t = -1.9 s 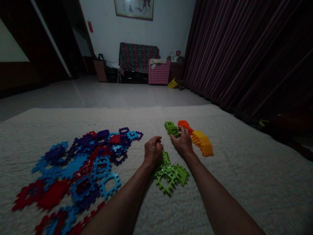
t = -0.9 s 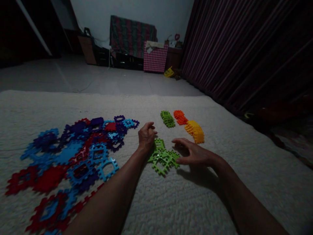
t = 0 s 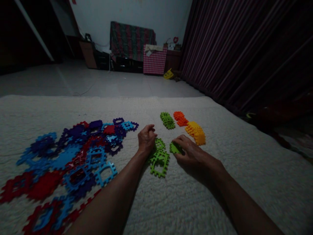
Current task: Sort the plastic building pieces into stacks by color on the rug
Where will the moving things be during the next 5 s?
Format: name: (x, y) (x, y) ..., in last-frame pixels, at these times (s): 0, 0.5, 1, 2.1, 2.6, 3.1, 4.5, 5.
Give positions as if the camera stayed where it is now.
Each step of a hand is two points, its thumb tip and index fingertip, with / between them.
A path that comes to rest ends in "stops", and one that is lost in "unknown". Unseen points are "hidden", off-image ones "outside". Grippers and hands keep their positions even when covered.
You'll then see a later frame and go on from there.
solid green square piece: (176, 149) (177, 137) (177, 138) (172, 122) stops
small green building piece: (159, 144) (159, 144) (159, 144) (159, 144) (159, 144) (159, 144) hidden (164, 135)
right hand: (178, 153)/(172, 146) (179, 141)/(178, 131) (174, 140)/(178, 132) (169, 127)/(175, 119) (169, 127)/(176, 119) (163, 140)/(160, 139) unknown

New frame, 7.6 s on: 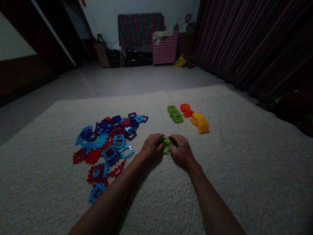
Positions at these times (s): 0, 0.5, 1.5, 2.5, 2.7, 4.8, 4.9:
green square frame piece: (168, 145) (168, 144) (167, 143) (173, 137) (178, 125) (176, 119) (176, 119)
green triangular piece: (163, 140) (165, 139) (164, 135) (163, 133) (162, 133) (155, 129) (155, 129)
left hand: (161, 145)/(164, 137) (161, 140)/(164, 138) (159, 139)/(163, 132) (159, 137)/(162, 131) (158, 137)/(162, 130) (152, 131)/(154, 127) (152, 130)/(153, 127)
right hand: (171, 145)/(168, 139) (170, 144)/(168, 138) (170, 144)/(167, 138) (173, 143)/(174, 131) (176, 129)/(180, 120) (170, 145)/(164, 139) unknown

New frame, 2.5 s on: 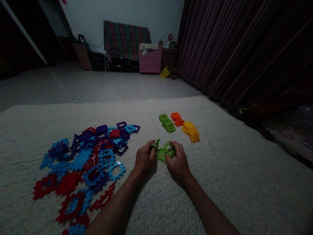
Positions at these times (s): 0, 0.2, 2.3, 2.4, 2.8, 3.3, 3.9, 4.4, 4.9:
green square frame piece: (169, 149) (171, 134) (170, 129) (170, 129) (170, 129) hidden hidden hidden hidden
green lattice piece: (162, 156) (162, 156) (159, 152) (159, 150) (162, 142) (167, 136) (172, 130) (169, 131) (169, 131)
green triangular piece: (156, 144) (156, 144) (148, 139) (148, 139) (147, 139) (148, 139) (148, 140) (149, 141) (148, 138)
left hand: (153, 149)/(155, 141) (153, 149)/(155, 141) (146, 142)/(147, 138) (145, 142)/(146, 138) (145, 142)/(146, 137) (146, 142)/(146, 137) (146, 142)/(146, 138) (146, 143)/(148, 139) (146, 139)/(145, 135)
right hand: (168, 154)/(169, 142) (170, 139)/(173, 129) (165, 157)/(159, 151) unknown

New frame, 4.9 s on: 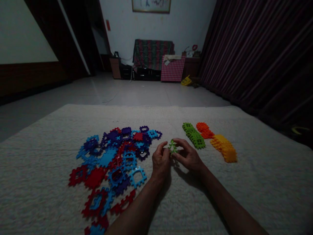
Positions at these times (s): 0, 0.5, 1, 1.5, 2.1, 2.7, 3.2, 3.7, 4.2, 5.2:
green triangular piece: (173, 148) (173, 147) (200, 142) (202, 144) (200, 146) (201, 146) (202, 145) (202, 148) stops
left hand: (170, 148)/(168, 142) (171, 148)/(171, 142) (172, 147)/(170, 143) (173, 151)/(171, 144) (173, 152)/(171, 144) (173, 153)/(172, 145) (173, 154)/(173, 146) (171, 153)/(172, 144) (161, 138)/(164, 135) unknown
right hand: (174, 153)/(173, 141) (171, 156)/(170, 142) (191, 144)/(196, 134) (196, 143)/(206, 137) (193, 148)/(204, 141) (194, 145)/(202, 141) (194, 142)/(204, 139) (183, 162)/(180, 156) (184, 157)/(181, 155) (184, 154)/(181, 152)

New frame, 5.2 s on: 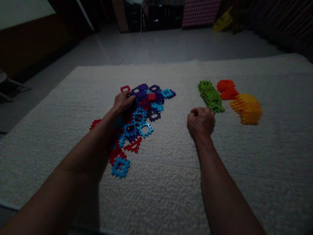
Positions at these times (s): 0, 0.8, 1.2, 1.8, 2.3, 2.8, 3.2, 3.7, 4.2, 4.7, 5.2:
pile of blue, red and purple pieces: hidden (139, 115) (140, 115) (134, 116) (135, 114) (136, 112) (132, 110) (132, 108) (129, 107) (131, 109) (133, 108)
light blue square window piece: (120, 167) (120, 167) (120, 167) (120, 167) (120, 167) (120, 167) (120, 167) (120, 167) (120, 167) (122, 156) (128, 153)
right hand: (194, 114)/(191, 113) (193, 113)/(190, 111) (193, 113)/(190, 111) (192, 114)/(189, 111) (158, 122)/(157, 117) (132, 158)/(132, 129) (140, 142)/(139, 126) (146, 131)/(144, 119) (150, 126)/(150, 115) (124, 165)/(119, 147) (125, 165)/(119, 145)

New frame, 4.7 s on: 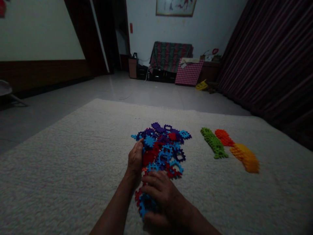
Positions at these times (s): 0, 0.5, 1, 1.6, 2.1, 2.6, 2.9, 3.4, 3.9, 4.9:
pile of blue, red and purple pieces: (159, 150) (160, 150) (160, 150) (161, 150) (161, 150) (162, 150) (162, 151) (164, 151) (165, 149) (166, 144)
light blue square window piece: (146, 206) (147, 201) (157, 175) (162, 172) (162, 172) (162, 172) (162, 172) (165, 174) (168, 161) hidden
left hand: (140, 143)/(144, 139) (142, 143)/(146, 139) (145, 144)/(149, 140) (151, 149)/(149, 143) (152, 149)/(150, 144) (147, 148)/(146, 143) (149, 149)/(147, 142) (168, 170)/(167, 151) (170, 169)/(170, 153) (186, 184)/(187, 167)
right hand: (144, 219)/(140, 191) (143, 219)/(138, 188) (158, 180)/(152, 167) (176, 158)/(180, 145) (175, 158)/(178, 147) (174, 159)/(176, 147) (171, 161)/(174, 148) (177, 156)/(178, 146) (172, 163)/(172, 151) (191, 149)/(189, 143)

